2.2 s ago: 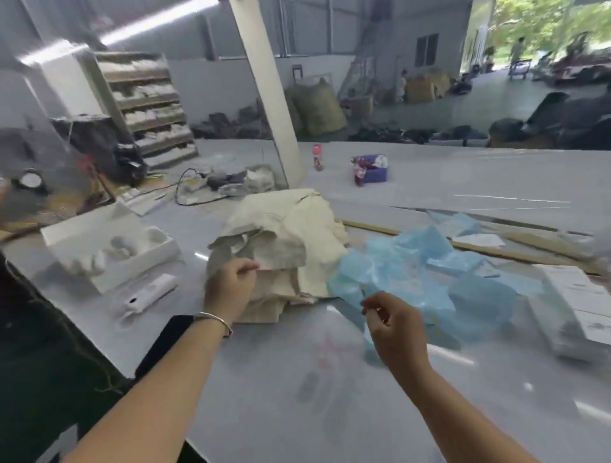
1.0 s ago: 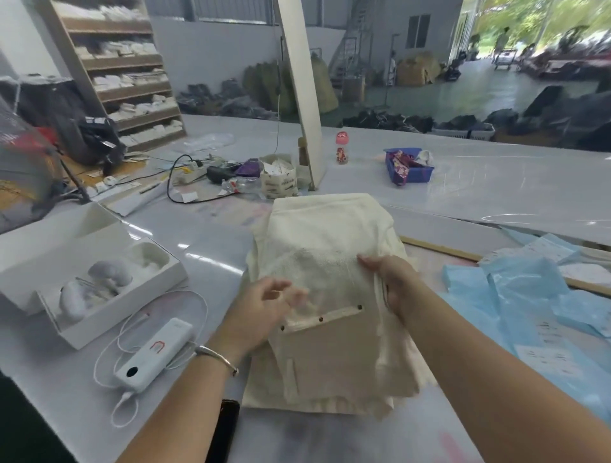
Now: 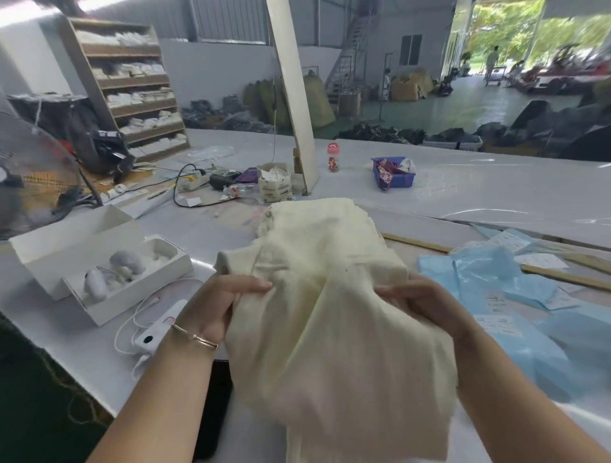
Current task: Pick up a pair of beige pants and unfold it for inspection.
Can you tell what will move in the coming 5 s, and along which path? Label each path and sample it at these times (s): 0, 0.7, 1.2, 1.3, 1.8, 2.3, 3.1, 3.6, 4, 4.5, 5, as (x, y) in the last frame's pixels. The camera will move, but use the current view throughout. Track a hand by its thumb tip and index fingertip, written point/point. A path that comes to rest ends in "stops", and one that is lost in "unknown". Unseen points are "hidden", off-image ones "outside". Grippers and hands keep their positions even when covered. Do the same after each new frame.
beige pants: (334, 325) hidden hidden hidden hidden hidden outside outside outside outside outside

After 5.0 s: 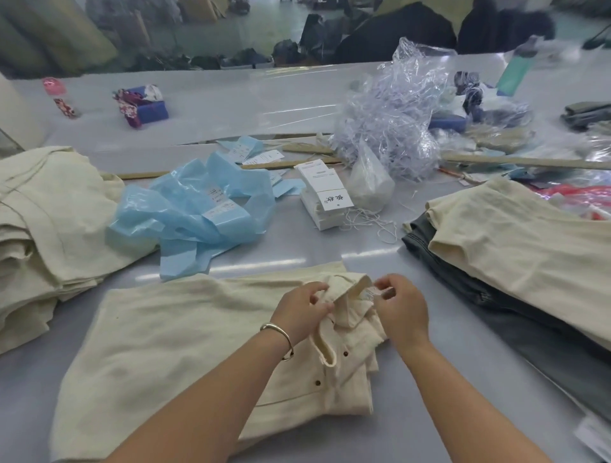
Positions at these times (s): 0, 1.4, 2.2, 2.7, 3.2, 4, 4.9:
beige pants: (220, 358) (205, 369) (259, 338) stops
blue sticker backing strip: (196, 210) (196, 210) (196, 210) (200, 214) (170, 226) (179, 230) (209, 238)
left hand: (330, 302)/(330, 284) (330, 283)/(339, 280) (223, 243)/(224, 241) (208, 227)/(191, 211) (137, 241)/(136, 229) (142, 227)/(137, 214) (181, 176)/(184, 178)
right hand: (378, 298)/(372, 290) (375, 306)/(364, 297) (277, 257)/(271, 249) (261, 201)/(278, 199) (224, 189)/(224, 210) (259, 218)/(260, 208) (216, 201)/(223, 197)

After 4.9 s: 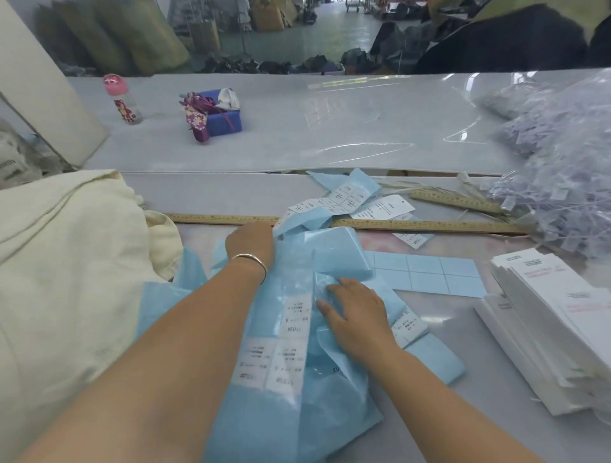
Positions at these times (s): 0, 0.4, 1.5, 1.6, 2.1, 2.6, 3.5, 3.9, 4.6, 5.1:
blue sticker backing strip: (286, 334) (289, 338) (289, 378) (288, 375) (290, 380) (294, 351) (281, 335) stops
small white size sticker: hidden (327, 180) (284, 259) (284, 262) (313, 226) (390, 158) hidden hidden outside outside
white hang tag with black characters: (587, 320) (587, 320) (587, 320) (587, 320) (587, 320) (587, 320) (587, 320) (587, 320) (608, 343) outside
left hand: (259, 236)/(263, 236) (297, 217)/(289, 214) (280, 236)/(286, 237) (279, 239)/(283, 237) (310, 258)/(300, 255) (280, 276)/(271, 290) unknown
right hand: (320, 298)/(326, 282) (359, 190)/(321, 219) (297, 246)/(308, 218) (298, 246)/(310, 223) (315, 243)/(328, 222) (440, 154)/(441, 162) unknown

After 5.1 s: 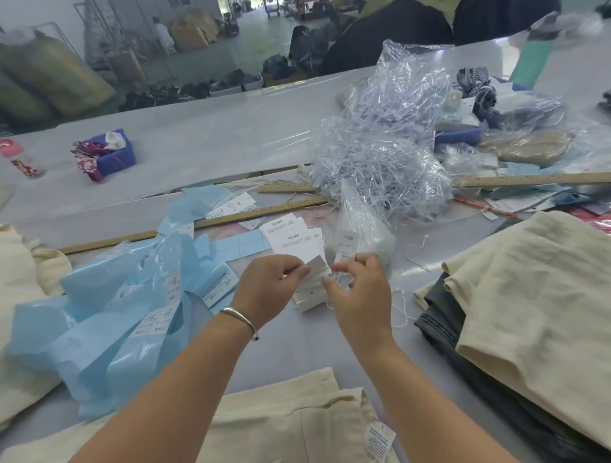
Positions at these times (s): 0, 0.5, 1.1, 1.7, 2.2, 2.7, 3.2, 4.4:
small white size sticker: (346, 248) (332, 250) (337, 215) (309, 239) (325, 220) (365, 210) (391, 328) outside
white hang tag with black characters: (311, 267) (307, 261) (307, 258) (304, 258) (311, 261) (334, 276) (364, 385) outside
left hand: (305, 265)/(299, 282) (313, 277)/(306, 277) (304, 267)/(303, 270) (323, 308)/(302, 245) (316, 298)/(295, 241) (290, 296)/(287, 233) (287, 363)/(299, 347) outside
right hand: (322, 276)/(329, 268) (303, 278)/(315, 274) (327, 273)/(331, 242) (329, 279)/(327, 279) (334, 262)/(335, 259) (368, 272)/(370, 258) (417, 433)/(412, 410) outside

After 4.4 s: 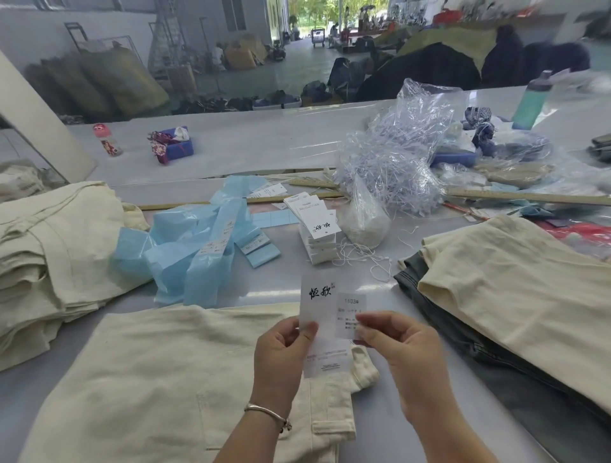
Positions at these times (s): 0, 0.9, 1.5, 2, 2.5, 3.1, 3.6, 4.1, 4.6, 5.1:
small white size sticker: (350, 316) (330, 318) (330, 327) (315, 323) (328, 335) (307, 308) (302, 310) (292, 331) (287, 325) (278, 340)
white hang tag with black characters: (325, 323) (328, 317) (325, 329) (313, 325) (329, 336) (305, 306) (303, 314) (293, 332) (289, 327) (280, 339)
white tag string: hidden hidden hidden hidden hidden (362, 256) (352, 258) (352, 264) (336, 268) (297, 335)
left hand: (316, 321)/(319, 326) (310, 313)/(329, 312) (323, 326)/(328, 325) (310, 325)/(312, 320) (322, 319)/(325, 319) (297, 308)/(296, 297) (287, 296)/(293, 293) (286, 311)/(297, 309) (279, 305)/(293, 304) (275, 317)/(287, 320)
right hand: (357, 331)/(357, 321) (337, 326)/(333, 315) (337, 328)/(340, 328) (345, 317)/(361, 331) (330, 338)/(328, 340) (362, 261)/(364, 257) (354, 258)/(357, 263) (353, 267)/(354, 266) (334, 274)/(336, 270) (297, 342)/(292, 338)

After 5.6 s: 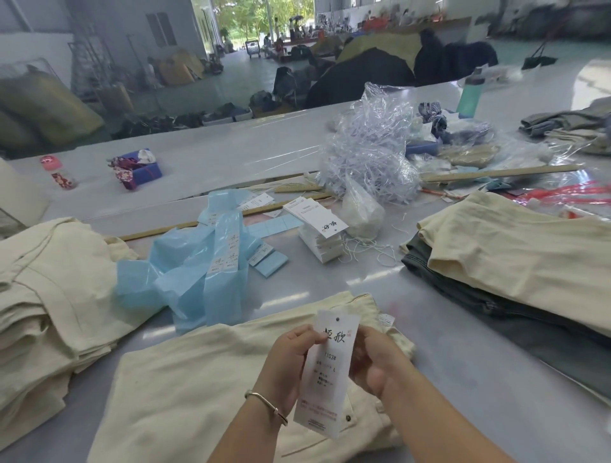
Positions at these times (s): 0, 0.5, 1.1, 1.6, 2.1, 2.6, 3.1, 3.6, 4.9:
small white size sticker: (327, 369) (301, 349) (313, 361) (335, 381) hidden hidden hidden hidden hidden
white hang tag with black characters: (327, 372) (300, 347) (310, 364) (336, 381) (373, 359) (407, 332) (410, 250) (389, 278) (406, 283)
white tag string: (337, 318) (326, 311) (325, 310) (332, 324) (372, 307) (429, 271) (358, 289) (356, 289) (361, 284)
left hand: (329, 339)/(332, 341) (313, 317)/(306, 314) (322, 319)/(333, 307) (331, 325)/(338, 327) (369, 301)/(366, 307) (355, 280)/(355, 285) (356, 297)/(353, 300) (354, 291)/(354, 291) (355, 273)/(356, 267)
right hand: (332, 323)/(326, 326) (334, 302)/(330, 313) (327, 309)/(339, 327) (332, 326)/(335, 343) (375, 307)/(369, 294) (432, 228)/(435, 230) (356, 279)/(357, 282) (360, 300)/(362, 301) (365, 289)/(363, 287)

